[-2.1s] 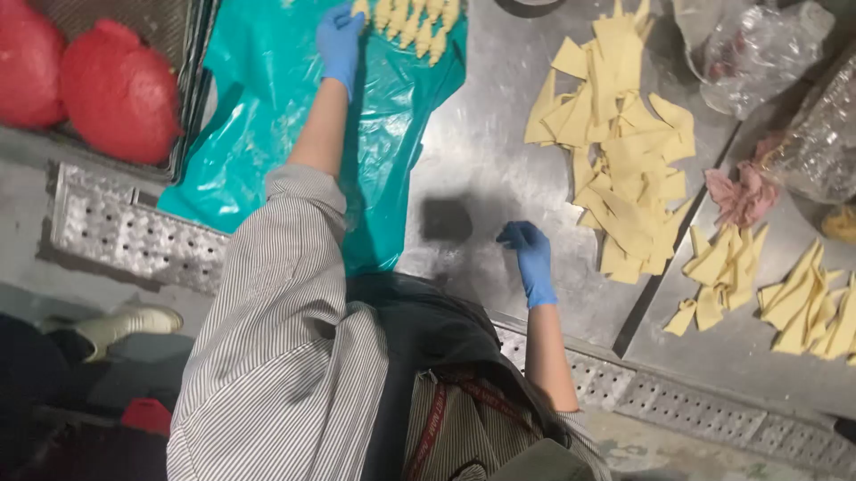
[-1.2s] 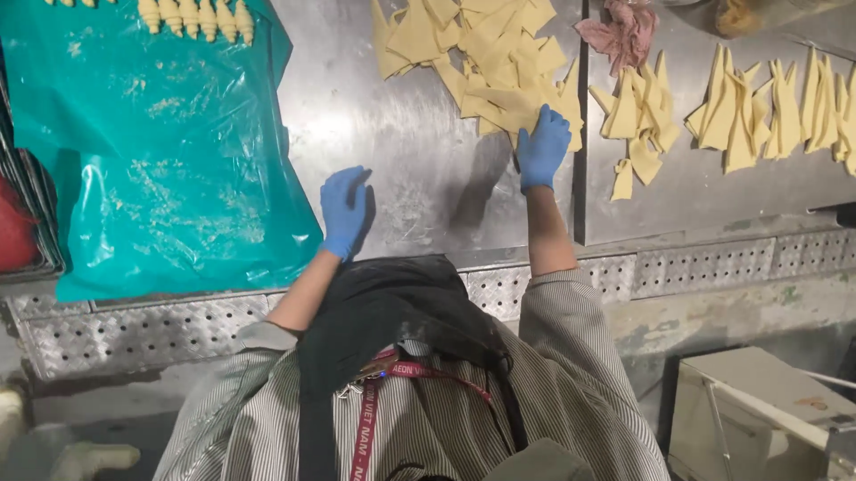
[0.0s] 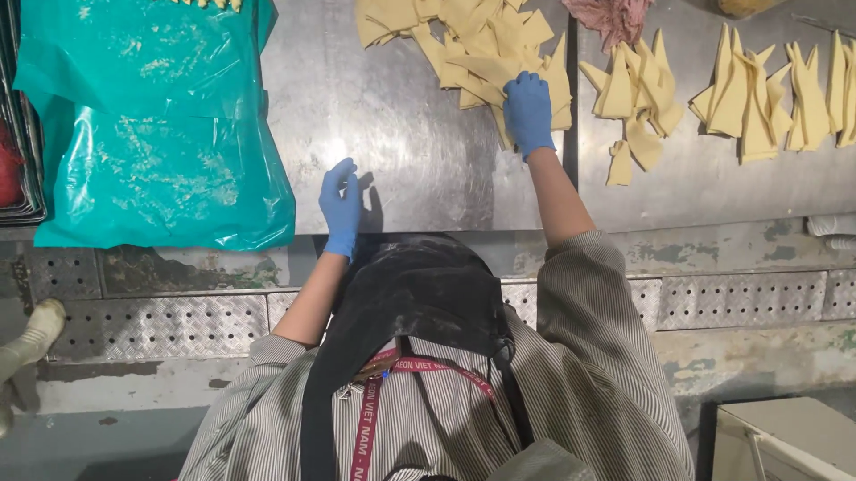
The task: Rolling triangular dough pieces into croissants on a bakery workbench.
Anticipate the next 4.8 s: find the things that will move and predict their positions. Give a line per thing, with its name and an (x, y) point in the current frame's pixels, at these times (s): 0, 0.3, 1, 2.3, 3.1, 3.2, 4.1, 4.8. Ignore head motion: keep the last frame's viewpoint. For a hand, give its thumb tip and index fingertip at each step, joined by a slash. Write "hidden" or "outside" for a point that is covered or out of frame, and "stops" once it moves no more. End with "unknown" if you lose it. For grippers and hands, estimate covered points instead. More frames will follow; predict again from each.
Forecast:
pale yellow croissant dough piece: (506, 123) (465, 128) (387, 179) (365, 186) (352, 170) (348, 167) (343, 160) (339, 156)
left hand: (352, 178)/(350, 162) (378, 174)/(371, 158) (399, 201)/(401, 195) (386, 219)/(390, 222) (369, 219)/(351, 214) (365, 213)/(354, 203) (360, 200)/(357, 196) (356, 192)/(351, 191)
right hand: (508, 98)/(507, 90) (466, 125)/(467, 115) (375, 168)/(366, 164) (333, 133)/(329, 125) (364, 156)/(359, 153) (376, 189)/(370, 183) (365, 192)/(365, 186) (361, 188)/(364, 180)

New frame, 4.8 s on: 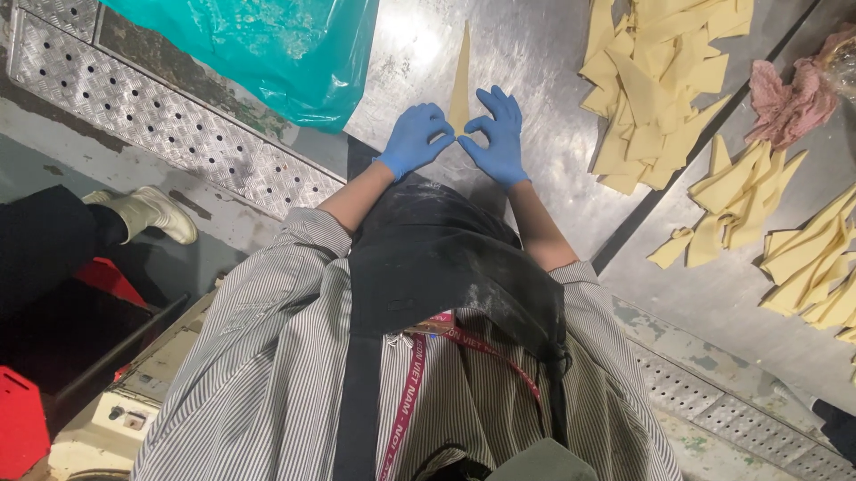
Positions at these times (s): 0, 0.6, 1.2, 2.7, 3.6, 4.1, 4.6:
pale yellow croissant dough piece: (460, 94) (458, 96) (456, 88) (501, 129) (499, 132) (477, 130) (429, 65)
left hand: (453, 138)/(448, 134) (451, 137)/(449, 133) (437, 137)/(454, 120) (489, 138)/(501, 105) (492, 151)/(502, 104) (472, 141)/(480, 96) (416, 55)/(445, 41)
right hand: (460, 137)/(468, 131) (460, 125)/(468, 123) (484, 102)/(483, 100) (517, 140)/(521, 125) (515, 146)/(525, 131) (502, 141)/(500, 123) (473, 108)/(496, 85)

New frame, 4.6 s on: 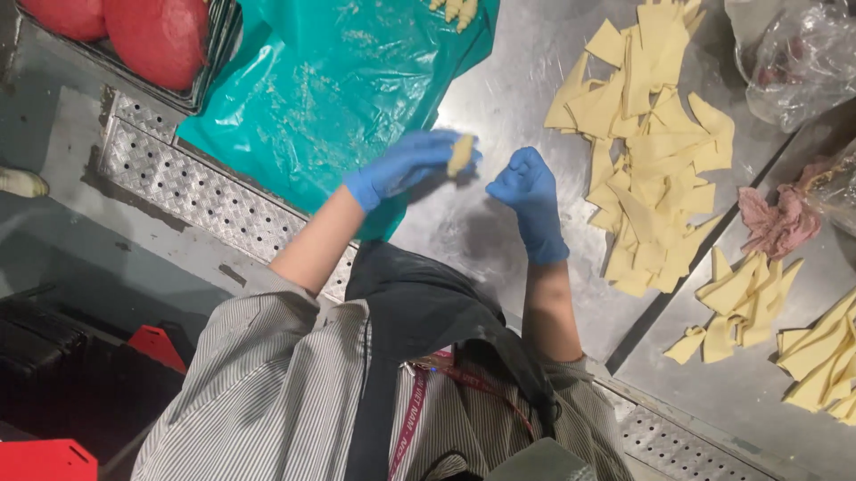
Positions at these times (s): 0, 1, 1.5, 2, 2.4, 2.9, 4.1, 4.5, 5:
pale yellow croissant dough piece: (460, 155) outside hidden hidden hidden hidden hidden hidden hidden
pale yellow croissant dough piece: hidden (619, 217) (632, 219) (518, 200) (496, 214) (485, 207) (467, 190) (468, 173) (468, 175)
left hand: (449, 150)/(471, 141) (452, 134)/(452, 122) (481, 161)/(479, 144) (532, 205)/(537, 202) (490, 237)/(496, 236) (483, 240)/(486, 245) (476, 234)/(446, 238) (466, 218)/(462, 212) (461, 208)/(458, 205)
right hand: (493, 188)/(511, 171) (644, 197)/(676, 181) (648, 187)/(653, 184) (558, 216)/(557, 210) (498, 212)/(491, 204) (483, 168)/(481, 172) (473, 129)/(483, 111) (473, 217)/(476, 209) (472, 211)/(476, 205)

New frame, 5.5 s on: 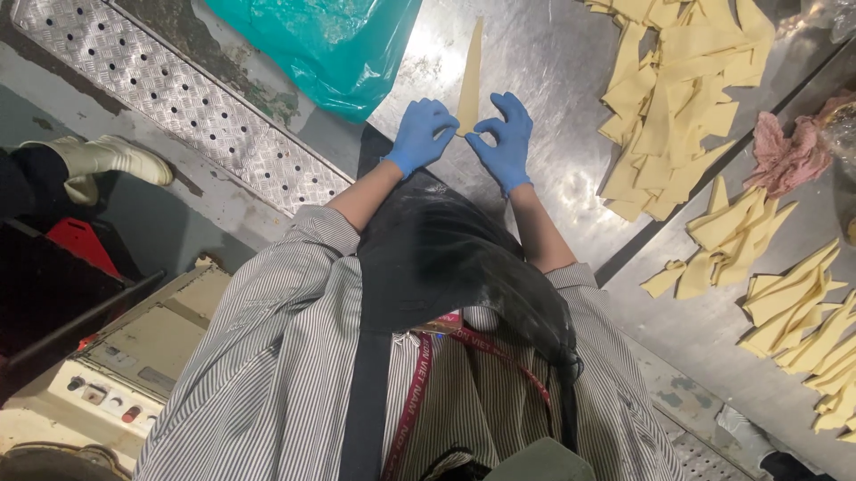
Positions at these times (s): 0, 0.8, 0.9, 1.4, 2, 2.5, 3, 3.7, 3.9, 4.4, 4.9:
pale yellow croissant dough piece: (469, 91) (463, 79) (463, 79) (466, 75) (481, 106) (495, 121) (500, 131) (498, 128) (502, 126) (497, 122) (469, 96)
left hand: (453, 132)/(455, 129) (457, 119)/(453, 115) (455, 119)/(454, 111) (465, 116)/(473, 104) (478, 107)/(487, 93) (497, 139)/(505, 112) (499, 150)/(507, 121) (494, 149)/(505, 102) (503, 153)/(507, 107) (492, 145)/(502, 97) (472, 124)/(478, 77)
right hand: (467, 136)/(477, 133) (459, 119)/(470, 120) (461, 114)/(471, 116) (526, 96)/(515, 91) (486, 122)/(485, 119) (506, 137)/(511, 126) (516, 149)/(523, 135) (522, 152)/(538, 133) (513, 146)/(529, 132) (511, 149)/(523, 134) (485, 120)/(487, 105)

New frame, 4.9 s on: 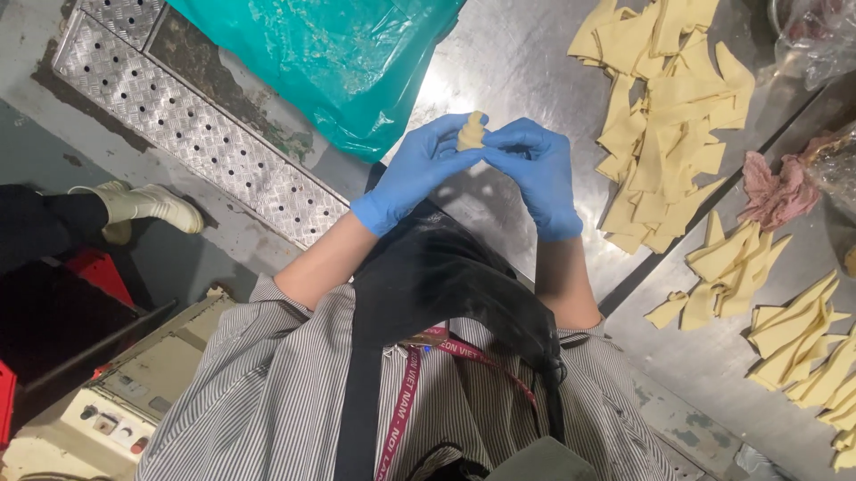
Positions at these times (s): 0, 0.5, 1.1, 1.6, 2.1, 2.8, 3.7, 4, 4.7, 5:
pale yellow croissant dough piece: (471, 134) (452, 124) outside outside outside hidden hidden hidden hidden hidden
pale yellow croissant dough piece: hidden hidden hidden hidden hidden (633, 168) (516, 182) (514, 182) (501, 171) (494, 173)
left hand: (474, 157)/(478, 118) (438, 119)/(464, 108) outside outside (483, 110)/(487, 86) (482, 145)/(481, 124) (522, 200)/(517, 199) (515, 215)/(516, 220) (501, 212)/(500, 220) (497, 214)/(492, 220)
right hand: (486, 154)/(487, 141) (466, 125)/(484, 113) (551, 109)/(541, 135) (584, 163)/(588, 160) (636, 134)/(664, 120) (646, 165)/(640, 149) (513, 173)/(503, 167) (514, 153)/(507, 158) (506, 109)/(503, 105) (496, 111)/(497, 100)

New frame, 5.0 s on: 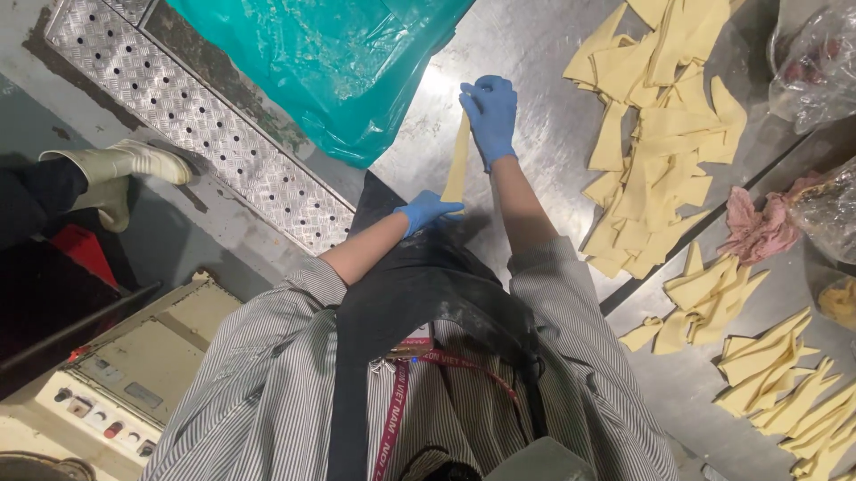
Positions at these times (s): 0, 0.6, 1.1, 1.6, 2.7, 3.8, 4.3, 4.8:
pale yellow croissant dough piece: (457, 163) (460, 152) (463, 131) (459, 138) (462, 130) (454, 148) (413, 165) (399, 168)
left hand: (462, 206)/(457, 212) (450, 202)/(427, 199) (454, 180)/(451, 170) (441, 178)/(443, 171) (454, 164)/(449, 162) (450, 139)/(461, 130) (403, 171)/(413, 146) (389, 180)/(401, 151)
right hand: (461, 97)/(462, 85) (501, 120)/(497, 113) (459, 178)/(462, 173) (461, 182)/(463, 177) (458, 169)/(463, 168) (482, 149)/(472, 135) (440, 169)/(444, 165) (422, 178)/(426, 169)

